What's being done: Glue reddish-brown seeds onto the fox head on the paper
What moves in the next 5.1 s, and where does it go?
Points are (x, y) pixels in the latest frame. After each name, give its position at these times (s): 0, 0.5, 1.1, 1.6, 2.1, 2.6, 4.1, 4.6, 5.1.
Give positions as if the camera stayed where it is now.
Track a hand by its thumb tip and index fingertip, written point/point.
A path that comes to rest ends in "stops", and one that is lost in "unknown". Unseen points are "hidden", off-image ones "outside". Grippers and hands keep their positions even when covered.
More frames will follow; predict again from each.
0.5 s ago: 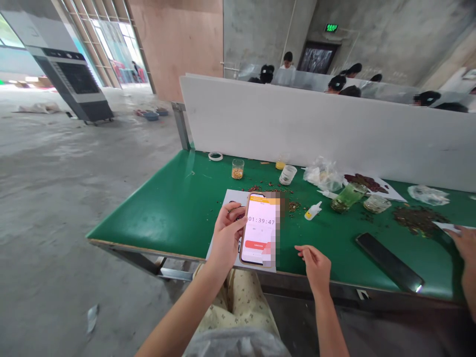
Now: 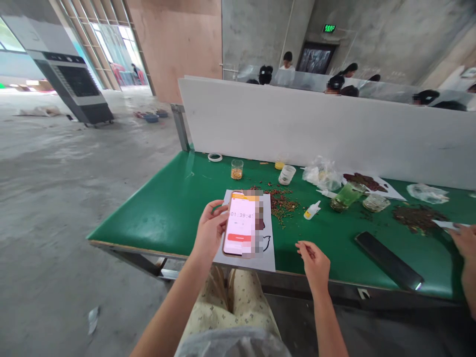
smartphone in orange case: (240, 224) (181, 226) (186, 218) (188, 216) (185, 221) stops
left hand: (229, 213)/(220, 204) (178, 216)/(174, 205) (198, 215)/(186, 200) (200, 213)/(185, 196) (264, 251)/(269, 239) (283, 273)/(288, 263) (268, 276)/(271, 275) (273, 270)/(272, 269) (267, 262)/(264, 263)
right hand: (301, 243)/(298, 243) (302, 244)/(299, 242) (300, 244)/(298, 242) (302, 243)/(298, 242) (292, 244)/(288, 253) (278, 261)/(273, 262) (273, 264)/(271, 275) (273, 264)/(270, 274) (267, 262)/(264, 268)

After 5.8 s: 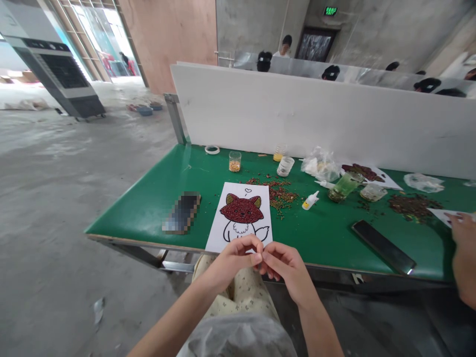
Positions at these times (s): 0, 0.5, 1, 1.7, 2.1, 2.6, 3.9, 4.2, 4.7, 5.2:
left hand: (265, 256)/(260, 256) (262, 253)/(260, 255) (261, 252)/(263, 257) (259, 258)/(257, 258) (231, 230)/(234, 236) (204, 217)/(206, 226) (216, 224)/(217, 227) (213, 224)/(215, 225) (210, 223)/(213, 223) (211, 223)/(213, 220)
right hand: (262, 251)/(261, 262) (267, 249)/(265, 261) (267, 248)/(266, 261) (266, 250)/(265, 261) (282, 241)/(280, 249) (288, 235)/(288, 240) (272, 234)/(273, 237) (270, 226)/(273, 232) (274, 226)/(273, 230) (278, 224)/(277, 225)

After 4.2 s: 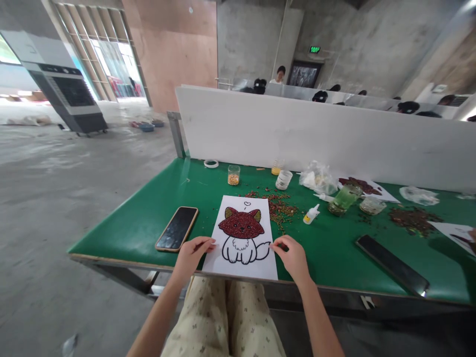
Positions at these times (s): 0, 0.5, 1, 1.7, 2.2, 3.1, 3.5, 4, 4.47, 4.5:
left hand: (212, 240)/(214, 241) (208, 238)/(211, 239) (209, 239)/(212, 236) (212, 244)/(212, 241) (212, 244)/(212, 241) (212, 243)/(213, 242) (209, 242)/(211, 239) (215, 244)/(217, 235) (217, 275)/(228, 257) (216, 274)/(228, 258)
right hand: (272, 241)/(276, 248) (276, 241)/(276, 246) (280, 240)/(279, 240) (279, 244)/(277, 244) (279, 245)/(277, 245) (284, 242)/(278, 245) (281, 242)/(275, 236) (268, 233)/(267, 225) (265, 226)/(266, 221) (265, 227)/(265, 222)

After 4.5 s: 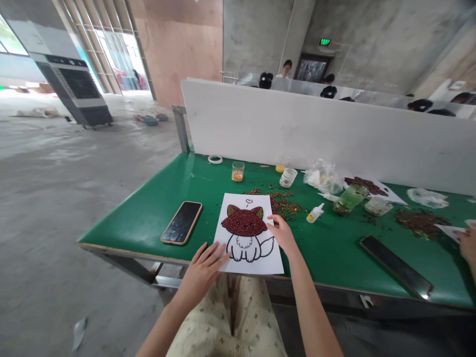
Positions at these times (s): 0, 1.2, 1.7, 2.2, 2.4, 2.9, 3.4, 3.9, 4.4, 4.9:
paper with seed-covered fox drawing: (245, 232) (248, 214) (251, 211) (253, 214) (254, 218) (262, 213) (251, 235) (248, 241) stops
left hand: (219, 268)/(231, 253) (234, 210)/(245, 209) (244, 218)/(257, 220) (240, 222)/(254, 221) (225, 211)/(234, 209) (219, 218)/(225, 217) (215, 265)/(226, 262) (214, 273)/(224, 261) (206, 273)/(221, 257) (211, 244)/(221, 234)
right hand: (268, 224)/(268, 219) (258, 230)/(261, 227) (251, 231)/(249, 225) unknown

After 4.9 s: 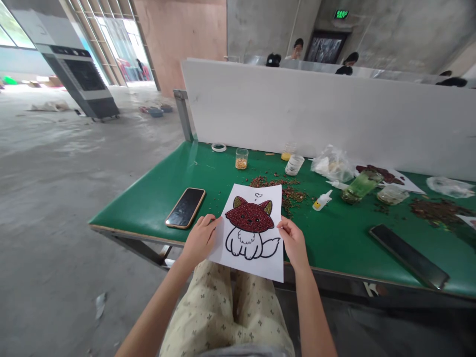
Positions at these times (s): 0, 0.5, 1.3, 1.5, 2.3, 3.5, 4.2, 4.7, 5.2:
left hand: (213, 228)/(224, 220) (211, 234)/(221, 226) (214, 229)/(213, 230) (215, 223)/(216, 226) (222, 198)/(226, 194) (210, 199)/(216, 198) (246, 217)/(253, 208) stops
right hand: (280, 230)/(279, 230) (280, 229)/(279, 230) (280, 230)/(280, 231) (281, 230)/(279, 231) (262, 216)/(253, 199) (270, 205)/(272, 198) (260, 215)/(252, 206) (257, 213)/(256, 198) (246, 222)/(251, 204)

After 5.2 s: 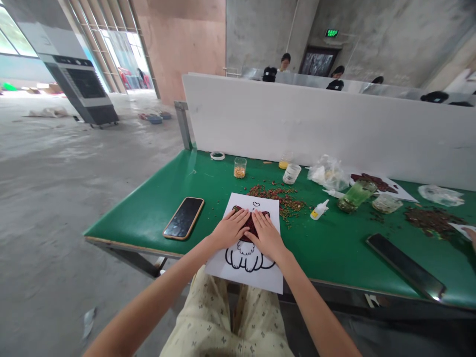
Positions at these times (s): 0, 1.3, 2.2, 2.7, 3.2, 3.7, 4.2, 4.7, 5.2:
left hand: (248, 229)/(252, 215) (249, 225)/(254, 212) (248, 224)/(253, 211) (246, 219)/(250, 208) (243, 217)/(249, 205) (239, 214)/(245, 200) (243, 218)/(248, 206) (246, 219)/(250, 206) (239, 199)/(245, 194)
right hand: (245, 233)/(250, 214) (243, 232)/(252, 213) (244, 229)/(254, 211) (245, 228)/(255, 209) (252, 227)/(260, 205) (257, 224)/(264, 204) (255, 225)/(263, 205) (251, 227)/(260, 207) (280, 195)/(253, 199)

